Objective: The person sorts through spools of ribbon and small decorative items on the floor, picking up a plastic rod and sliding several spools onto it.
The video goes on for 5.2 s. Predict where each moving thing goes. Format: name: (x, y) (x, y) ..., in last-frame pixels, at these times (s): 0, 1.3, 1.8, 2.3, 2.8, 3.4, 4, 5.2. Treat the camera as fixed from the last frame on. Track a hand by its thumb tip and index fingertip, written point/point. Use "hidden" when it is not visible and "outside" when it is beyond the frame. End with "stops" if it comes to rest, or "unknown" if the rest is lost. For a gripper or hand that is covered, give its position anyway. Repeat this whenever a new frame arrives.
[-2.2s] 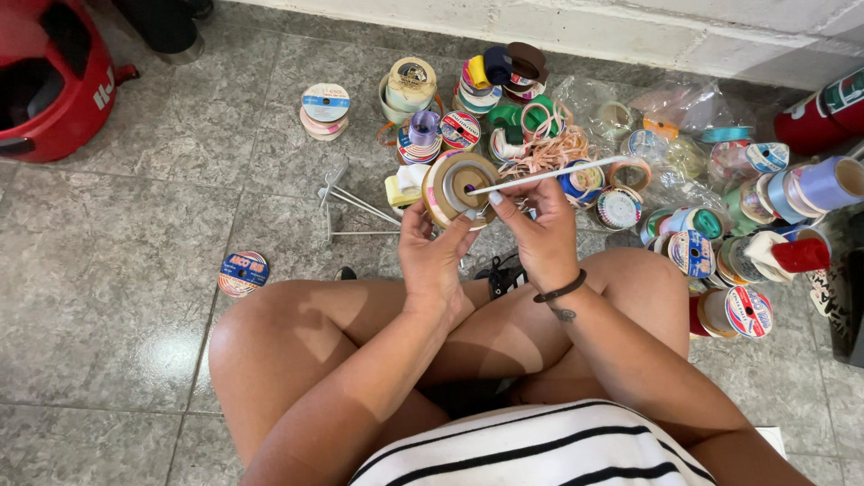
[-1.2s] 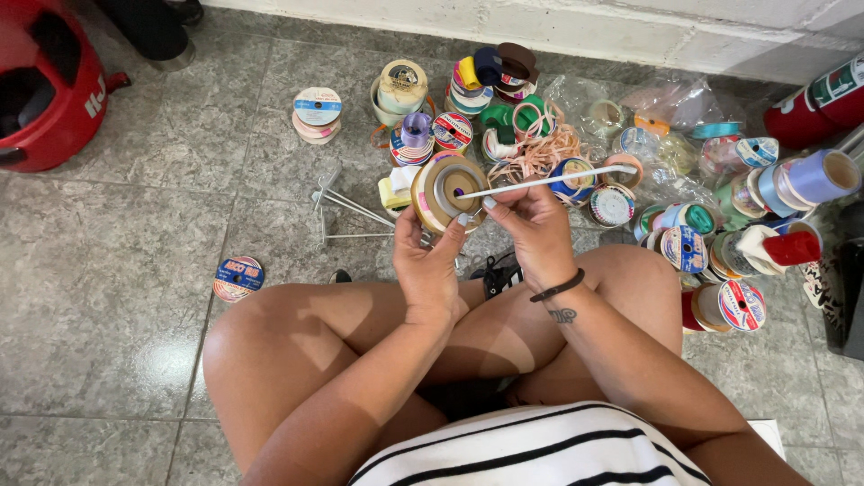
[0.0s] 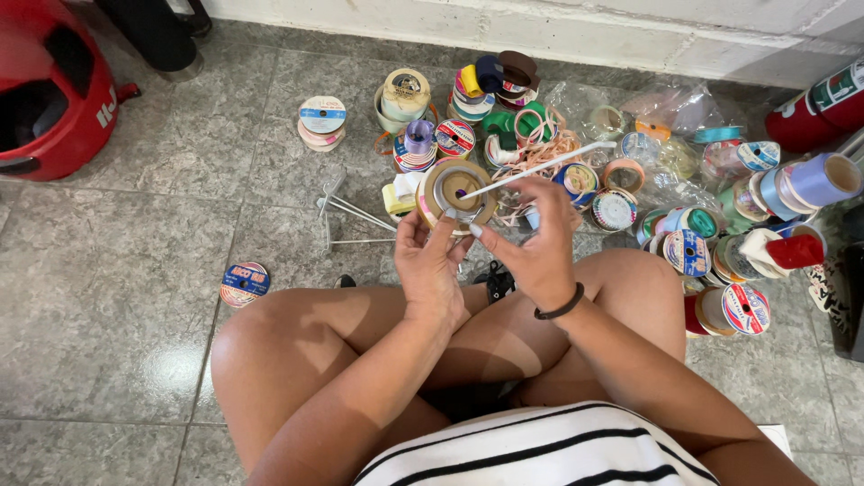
white rod with bent tip: (536, 169) (546, 179) (541, 207) (539, 178) (497, 167) (474, 174) (429, 193) (402, 190)
stack of yellow and grey ribbon spools: (456, 196) (453, 196) (445, 170) (443, 175) (392, 180) (379, 191) (377, 202) (361, 202)
left hand: (455, 211)/(432, 205) (453, 212)/(428, 204) (442, 194)/(411, 166) (406, 166)/(402, 143) (350, 138)/(381, 99) (317, 157)/(354, 122) (312, 166)/(353, 134) (292, 176)/(337, 133)
right hand: (476, 224)/(508, 186) (476, 220)/(482, 219) (536, 211)/(526, 193) (547, 167)/(523, 167) (502, 157)/(478, 161) (430, 244)/(425, 237) (413, 201)/(392, 171) (388, 203)/(377, 178)

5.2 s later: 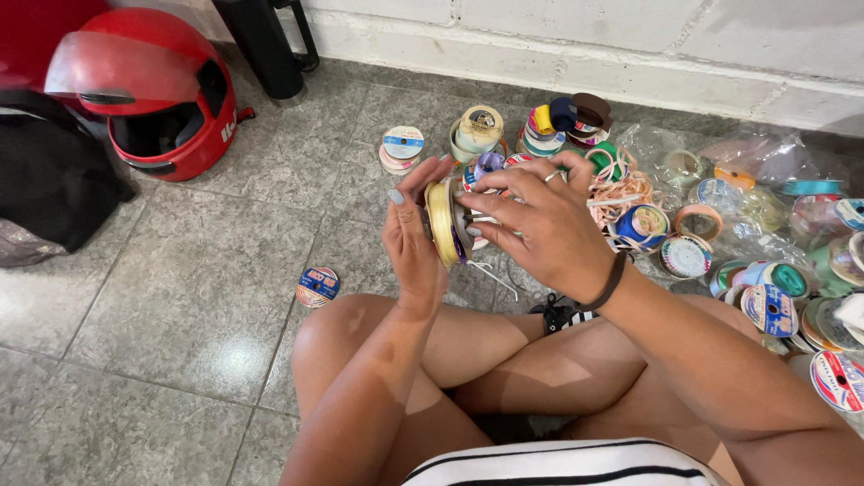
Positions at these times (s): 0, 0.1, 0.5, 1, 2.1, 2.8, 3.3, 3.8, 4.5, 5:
white rod with bent tip: (483, 213) (484, 214) (511, 209) (530, 193) (536, 187) (532, 177) (497, 145) (494, 155) (452, 160) (435, 183)
stack of yellow and grey ribbon spools: (447, 220) (447, 221) (447, 218) (442, 218) (451, 223) (454, 225) (444, 224) (436, 225) (364, 195) (358, 214)
left hand: (392, 193)/(432, 160) (391, 193)/(431, 161) (388, 192)/(428, 161) (389, 187)/(426, 165) (400, 194)/(434, 183) (407, 203)/(438, 200) (417, 198)/(444, 205) (426, 189)/(448, 196) (313, 156)/(353, 158) (312, 176)/(360, 174)
right hand: (471, 223)/(465, 201) (471, 225)/(463, 201) (500, 215)/(493, 185) (518, 248)/(514, 231) (471, 253)/(492, 246) (462, 284)/(458, 250) (490, 305)/(486, 264) (504, 294)/(501, 265) (563, 218)/(559, 210) (527, 206)/(522, 205)

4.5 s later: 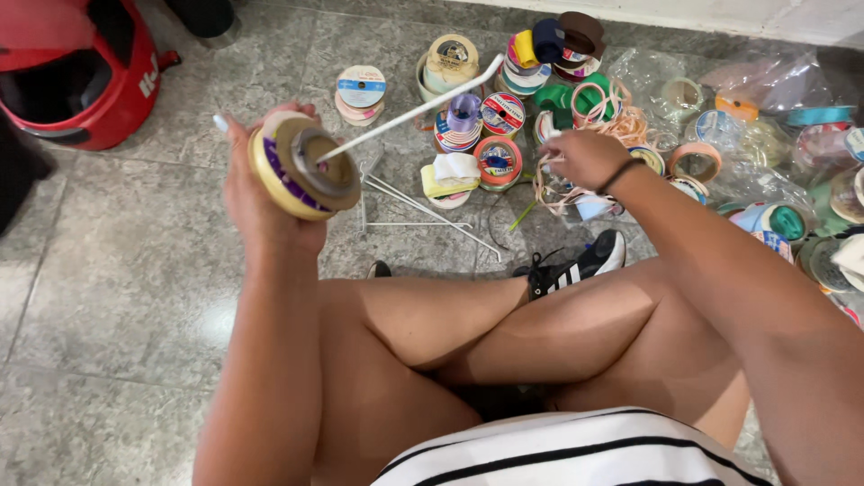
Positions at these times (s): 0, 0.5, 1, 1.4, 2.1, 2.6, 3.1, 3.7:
white rod with bent tip: (412, 113) (394, 143) (405, 150) (411, 152) (418, 154) (396, 126) (398, 130) (425, 159)
stack of yellow and grey ribbon spools: (304, 166) (301, 190) (308, 194) (309, 196) (313, 198) (302, 192) (304, 193) (351, 190)
left hand: (227, 121)/(282, 120) (233, 147)/(296, 140) (241, 149)/(307, 146) (243, 149)/(306, 143) (249, 149)/(312, 146) (239, 151)/(297, 143) (242, 151)/(300, 145) (296, 140)/(354, 142)
right hand: (550, 166)/(546, 157) (509, 154)/(504, 153) (495, 169)/(499, 159) (499, 161)/(504, 159) (518, 116)/(509, 114) (501, 199)/(492, 172) (517, 184)/(506, 170) (723, 145)/(723, 119)

